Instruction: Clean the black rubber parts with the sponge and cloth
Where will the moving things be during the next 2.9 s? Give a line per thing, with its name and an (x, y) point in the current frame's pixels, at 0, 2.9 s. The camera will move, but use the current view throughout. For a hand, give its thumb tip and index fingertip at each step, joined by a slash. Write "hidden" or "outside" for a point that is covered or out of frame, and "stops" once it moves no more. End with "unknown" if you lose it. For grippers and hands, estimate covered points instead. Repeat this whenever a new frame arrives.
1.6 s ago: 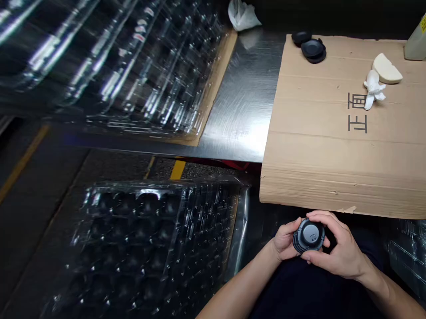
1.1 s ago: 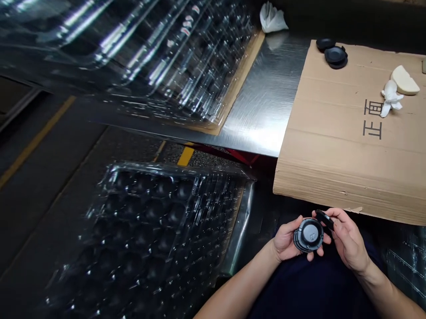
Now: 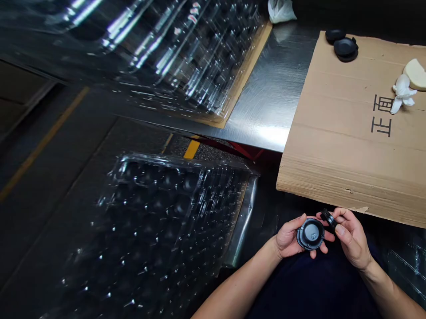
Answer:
right hand: (337, 227)/(333, 217) (389, 245)/(379, 243)

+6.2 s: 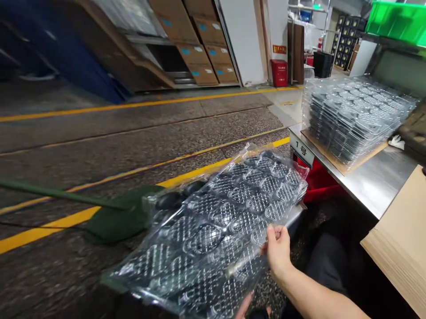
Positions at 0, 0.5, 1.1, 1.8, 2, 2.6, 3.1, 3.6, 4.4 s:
stack of black rubber parts: hidden hidden (262, 285) (241, 267) (219, 262) (239, 280) (203, 282) (237, 213) (265, 157)
clear plastic tray: (216, 232) (227, 214) (219, 222) (235, 206) (221, 212) (224, 208) (225, 207) (233, 205) (233, 205)
right hand: (269, 226)/(271, 234) (274, 203)/(283, 196) (240, 175)/(239, 165) (302, 182)/(302, 176) (290, 178)/(291, 175) (288, 178)/(293, 177) (289, 182)/(295, 181) (300, 215)/(297, 210) (307, 248)/(302, 248)

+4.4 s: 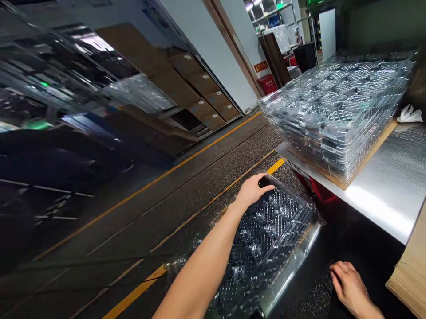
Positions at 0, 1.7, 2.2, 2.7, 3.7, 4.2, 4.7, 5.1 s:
stack of black rubber parts: (265, 183) (279, 192) hidden hidden hidden hidden hidden hidden
left hand: (273, 185)/(267, 173) (374, 307)/(371, 272) (384, 313)/(378, 284) outside outside outside outside outside

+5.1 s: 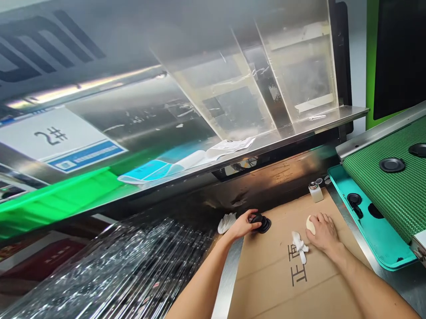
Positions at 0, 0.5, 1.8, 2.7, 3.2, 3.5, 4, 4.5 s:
pair of black rubber parts: (261, 222) (264, 223) (280, 245) (266, 229) (266, 231) (265, 231) (259, 229) (256, 228)
left hand: (261, 222)/(259, 210) (265, 228)/(266, 213) (266, 246)/(283, 226) (268, 232)/(266, 219) (257, 225)/(270, 218) (256, 224)/(271, 218) (261, 224)/(254, 216) (247, 224)/(257, 217)

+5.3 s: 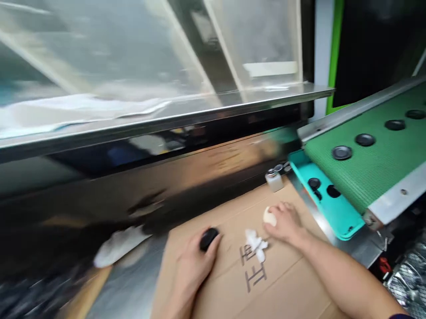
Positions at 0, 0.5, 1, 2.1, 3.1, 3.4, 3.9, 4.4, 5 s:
cream half-round sponge: (270, 217) (270, 216) hidden (260, 223) (262, 214) (251, 243) (255, 226) (260, 227) (252, 234)
black rubber part: (342, 152) (342, 152) (330, 152) (241, 237) (252, 237) (244, 237) (253, 238) (250, 240) (247, 239)
left hand: (221, 232)/(215, 225) (257, 195)/(247, 180) (343, 155)/(334, 153) (222, 236)/(235, 231) (238, 234)/(247, 231) (233, 235)/(243, 230) (239, 234)/(247, 236) (236, 236)/(245, 237) (238, 235)/(245, 234)

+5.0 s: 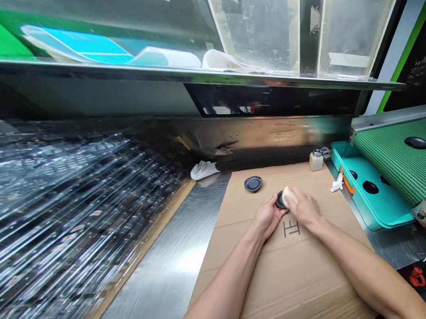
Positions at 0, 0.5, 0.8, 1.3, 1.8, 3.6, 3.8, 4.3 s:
cream half-round sponge: (288, 197) (303, 193) (303, 192) (304, 192) (294, 194) hidden (307, 185) (292, 190)
black rubber part: (282, 200) (279, 202) (286, 201) (285, 202) (283, 203) hidden hidden (241, 265)
black rubber part: (415, 142) (415, 142) hidden hidden hidden (390, 146) (302, 181) (288, 201)
left hand: (279, 193)/(285, 193) (274, 193)/(285, 190) (299, 209)/(278, 184) (301, 210)/(276, 181) (279, 189)/(288, 196) (401, 150)/(397, 144) (313, 176)/(306, 170) (285, 187)/(296, 183)
right hand: (291, 194)/(292, 186) (302, 192)/(303, 185) (302, 192)/(303, 186) (301, 191)/(303, 185) (289, 195)/(290, 187) (306, 194)/(300, 193) (309, 186)/(306, 183) (292, 192)/(290, 179)

